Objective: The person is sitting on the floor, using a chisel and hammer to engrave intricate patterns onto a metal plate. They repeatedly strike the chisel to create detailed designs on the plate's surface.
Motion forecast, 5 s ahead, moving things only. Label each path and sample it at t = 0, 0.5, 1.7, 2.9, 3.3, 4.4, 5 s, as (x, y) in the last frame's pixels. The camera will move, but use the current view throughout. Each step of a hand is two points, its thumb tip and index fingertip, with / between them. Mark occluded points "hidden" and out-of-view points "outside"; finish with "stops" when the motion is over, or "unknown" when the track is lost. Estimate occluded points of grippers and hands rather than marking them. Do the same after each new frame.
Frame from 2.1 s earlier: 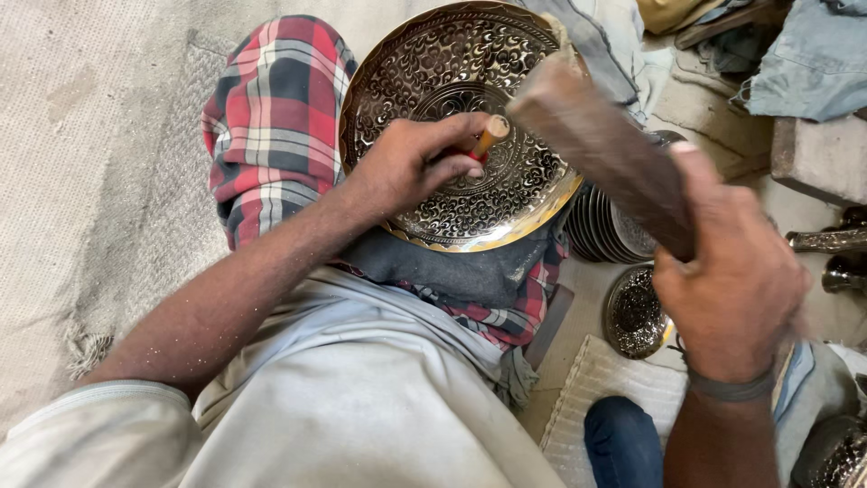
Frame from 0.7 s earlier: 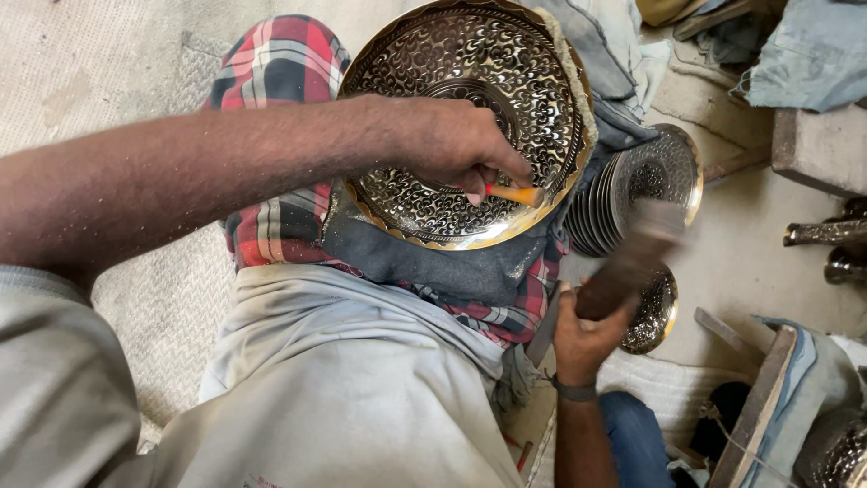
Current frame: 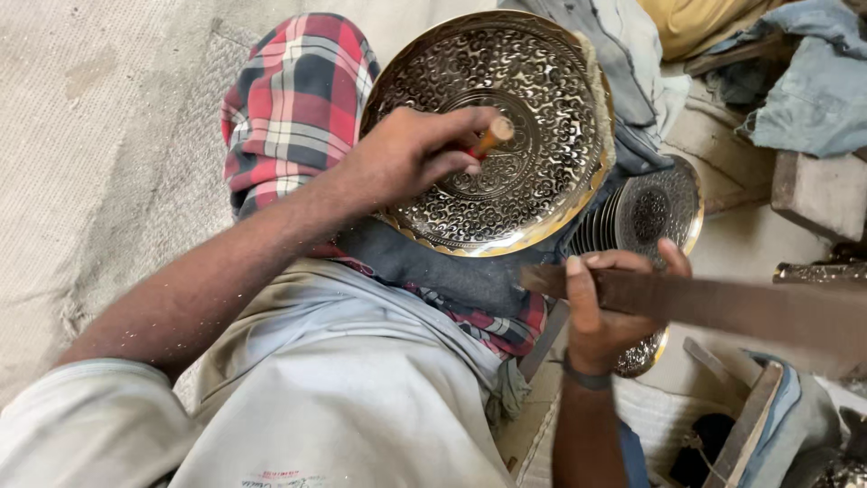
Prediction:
small chisel with orange and red handle: (485, 144) (473, 146) (425, 151) (495, 160) (490, 168) (499, 162) (501, 167)
dark wooden bar mallet: (704, 304) (687, 142) (538, 137) (618, 216) (612, 214) (664, 205) (736, 198)
left hand: (473, 170)/(494, 114) (467, 171)/(486, 123) (440, 168)/(419, 140) (487, 180)/(504, 125) (492, 191)/(510, 131) (493, 192)/(519, 134) (490, 191)/(521, 138)
right hand: (581, 253)/(672, 235) (622, 226)/(661, 168) (620, 179)/(603, 86) (597, 267)/(644, 227) (630, 258)/(665, 206) (622, 264)/(661, 218) (619, 251)/(661, 211)

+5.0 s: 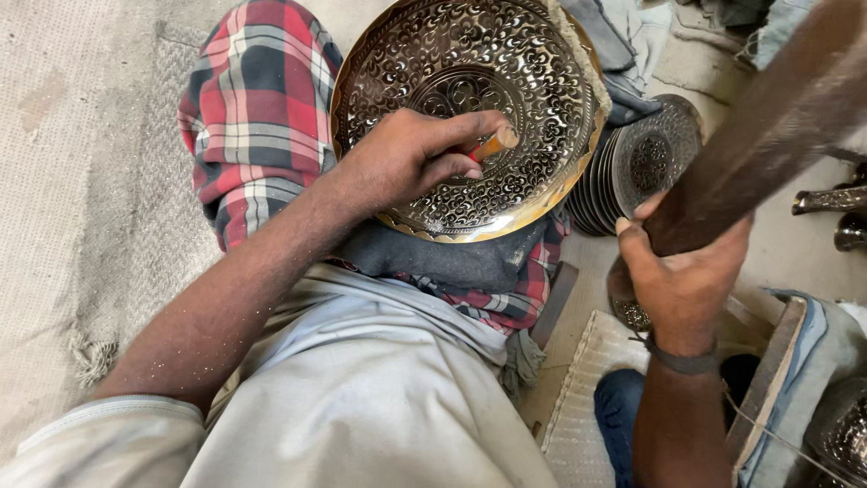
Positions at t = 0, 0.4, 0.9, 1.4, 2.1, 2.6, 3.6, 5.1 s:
small chisel with orange and red handle: (486, 150) (479, 153) (482, 156) (483, 158) (480, 164) (481, 169) (482, 159) (472, 147)
dark wooden bar mallet: (745, 156) (594, 179) (646, 181) (641, 193) (604, 200) (582, 221) (647, 173) (638, 203)
left hand: (479, 177)/(504, 117) (480, 179)/(504, 118) (474, 181)/(496, 126) (472, 183)/(498, 130) (468, 185)/(499, 139) (465, 181)/(510, 145) (476, 184)/(494, 126) (479, 166)/(494, 118)
right hand: (622, 225)/(663, 178) (603, 251)/(638, 203) (619, 228)/(677, 180) (608, 239)/(659, 194) (603, 257)/(633, 212) (593, 274)/(632, 221) (623, 234)/(671, 182) (620, 264)/(679, 218)

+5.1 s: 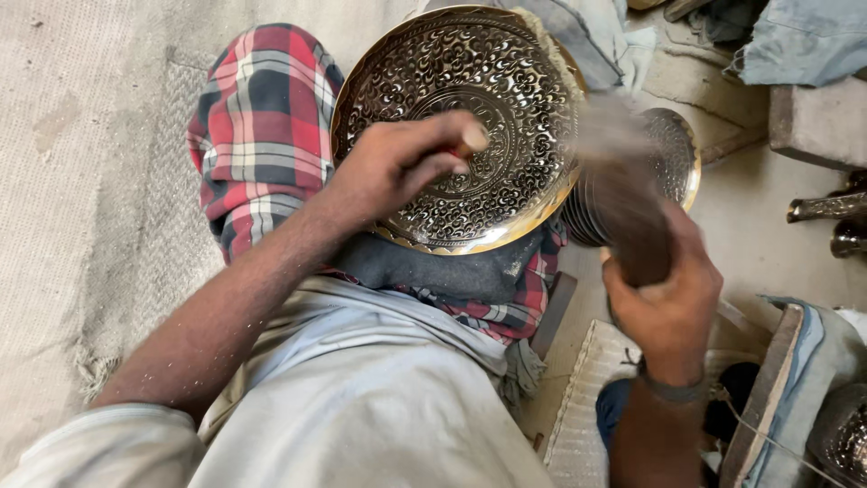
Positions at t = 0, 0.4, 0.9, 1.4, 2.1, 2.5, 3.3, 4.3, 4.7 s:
small chisel with orange and red handle: (463, 148) (475, 158) (483, 162) (483, 167) (478, 176) (484, 170) (477, 176) (469, 193) (461, 191)
dark wooden bar mallet: (627, 201) (654, 187) (714, 184) (732, 188) (589, 206) (664, 198) (648, 227) (640, 254) (540, 235)
left hand: (471, 167)/(484, 119) (477, 186)/(491, 128) (479, 188)/(502, 137) (476, 190)/(497, 136) (473, 195)/(498, 151) (467, 198)/(499, 154) (461, 199)/(496, 164) (445, 213)/(493, 180) (446, 205)/(493, 183)
right hand: (611, 261)/(667, 214) (610, 227)/(667, 197) (616, 261)/(655, 208) (615, 252)/(656, 213) (599, 271)/(624, 231) (583, 272)/(623, 226) (568, 270)/(616, 234) (546, 279)/(584, 256) (534, 287)/(576, 247)

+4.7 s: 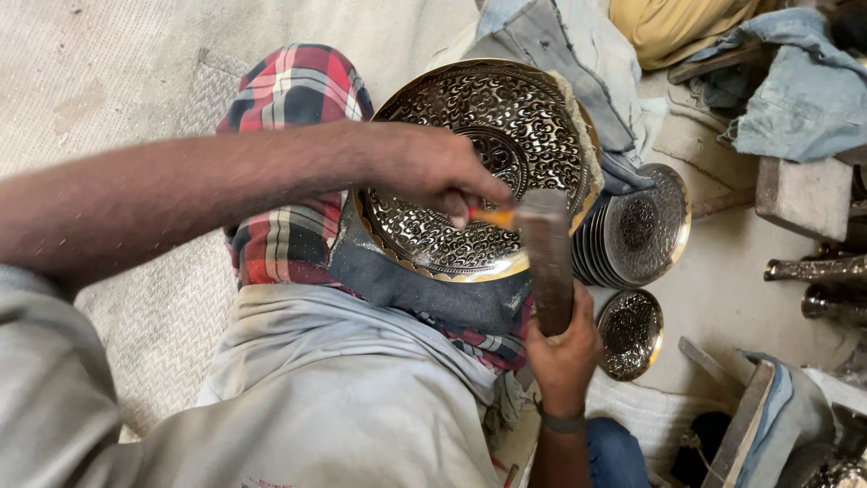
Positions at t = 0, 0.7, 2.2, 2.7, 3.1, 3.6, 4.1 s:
small chisel with orange and red handle: (486, 216) (385, 120) (499, 162) (497, 177) (494, 180) (495, 183) (495, 191)
dark wooden bar mallet: (549, 268) (633, 252) (632, 200) (625, 211) (588, 218) (639, 213) (644, 235)
left hand: (470, 228)/(517, 213) (374, 148)/(363, 88) (488, 186)/(517, 132) (486, 198)/(514, 153) (489, 200)/(516, 151) (485, 205)/(514, 160) (483, 207)/(519, 169)
right hand: (535, 319)/(582, 285) (562, 278)/(604, 257) (627, 267)/(661, 217) (611, 277)/(655, 225) (611, 264)/(650, 216) (604, 279)/(643, 236) (594, 295)/(633, 246)

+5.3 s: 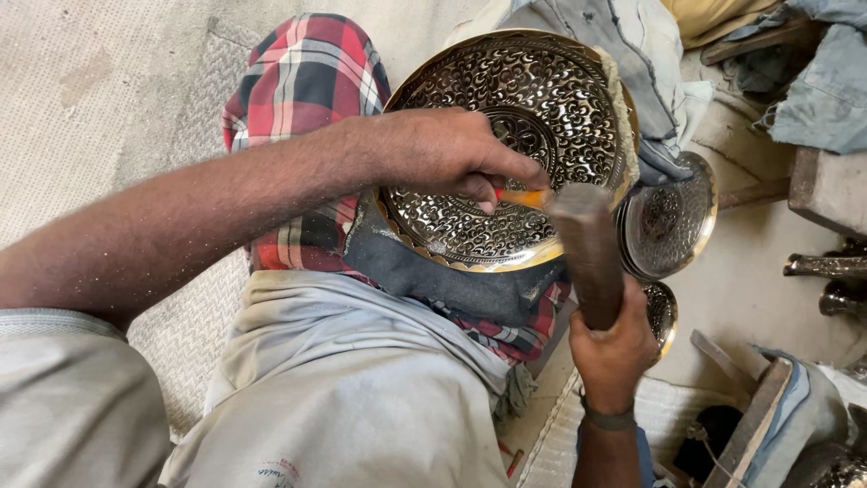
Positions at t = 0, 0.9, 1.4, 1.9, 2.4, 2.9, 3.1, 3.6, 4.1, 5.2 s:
small chisel with orange and red handle: (513, 197) (518, 189) (513, 194) (511, 195) (450, 145) (450, 151) (450, 148) (450, 146) (449, 143) (510, 199)
dark wooden bar mallet: (592, 260) (696, 288) (612, 255) (614, 262) (719, 292) (588, 171) (596, 176) (604, 151) (588, 153) (591, 272)
left hand: (494, 215)/(545, 185) (497, 213)/(548, 180) (499, 209)/(550, 185) (495, 208)/(546, 186) (461, 169)/(446, 111) (453, 169)/(446, 114) (452, 167)/(445, 111) (455, 169)/(449, 110) (457, 169)/(452, 113) (489, 214)/(542, 193)
right hand: (573, 306)/(618, 272) (588, 304)/(648, 282) (579, 306)/(629, 274) (573, 303)/(623, 273) (578, 271)/(663, 249) (644, 226)/(658, 141) (660, 238)/(656, 153) (636, 241)/(639, 156) (620, 229)/(634, 142) (564, 315)/(612, 284)

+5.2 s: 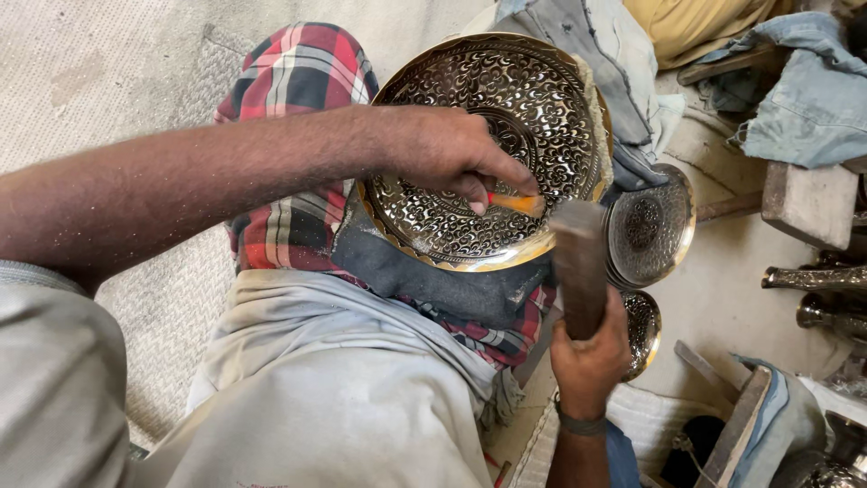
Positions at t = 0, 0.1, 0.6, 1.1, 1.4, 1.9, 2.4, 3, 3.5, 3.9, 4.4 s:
small chisel with orange and red handle: (505, 201) (501, 202) (503, 205) (516, 181) (504, 177) (503, 184) (506, 202) (500, 217) (525, 155) (528, 170) (536, 165)
dark wooden bar mallet: (581, 275) (626, 291) (614, 281) (621, 281) (683, 273) (618, 244) (639, 273) (619, 301) (616, 255) (608, 228) (707, 278)
left hand: (485, 214)/(535, 195) (485, 214)/(535, 195) (483, 211)/(538, 197) (499, 206)/(548, 166) (483, 196)/(529, 155) (488, 206)/(534, 169) (485, 215)/(542, 192) (477, 218)/(528, 220) (509, 176)/(559, 137) (515, 176)/(562, 158) (518, 183)/(570, 158)
right hand: (556, 318)/(602, 287) (558, 315)/(611, 288) (563, 318)/(607, 286) (552, 307)/(603, 281) (587, 288)/(640, 264) (587, 294)/(633, 263) (567, 302)/(609, 276) (554, 307)/(592, 286) (569, 294)/(614, 264) (585, 272)/(642, 245) (598, 278)/(663, 258)

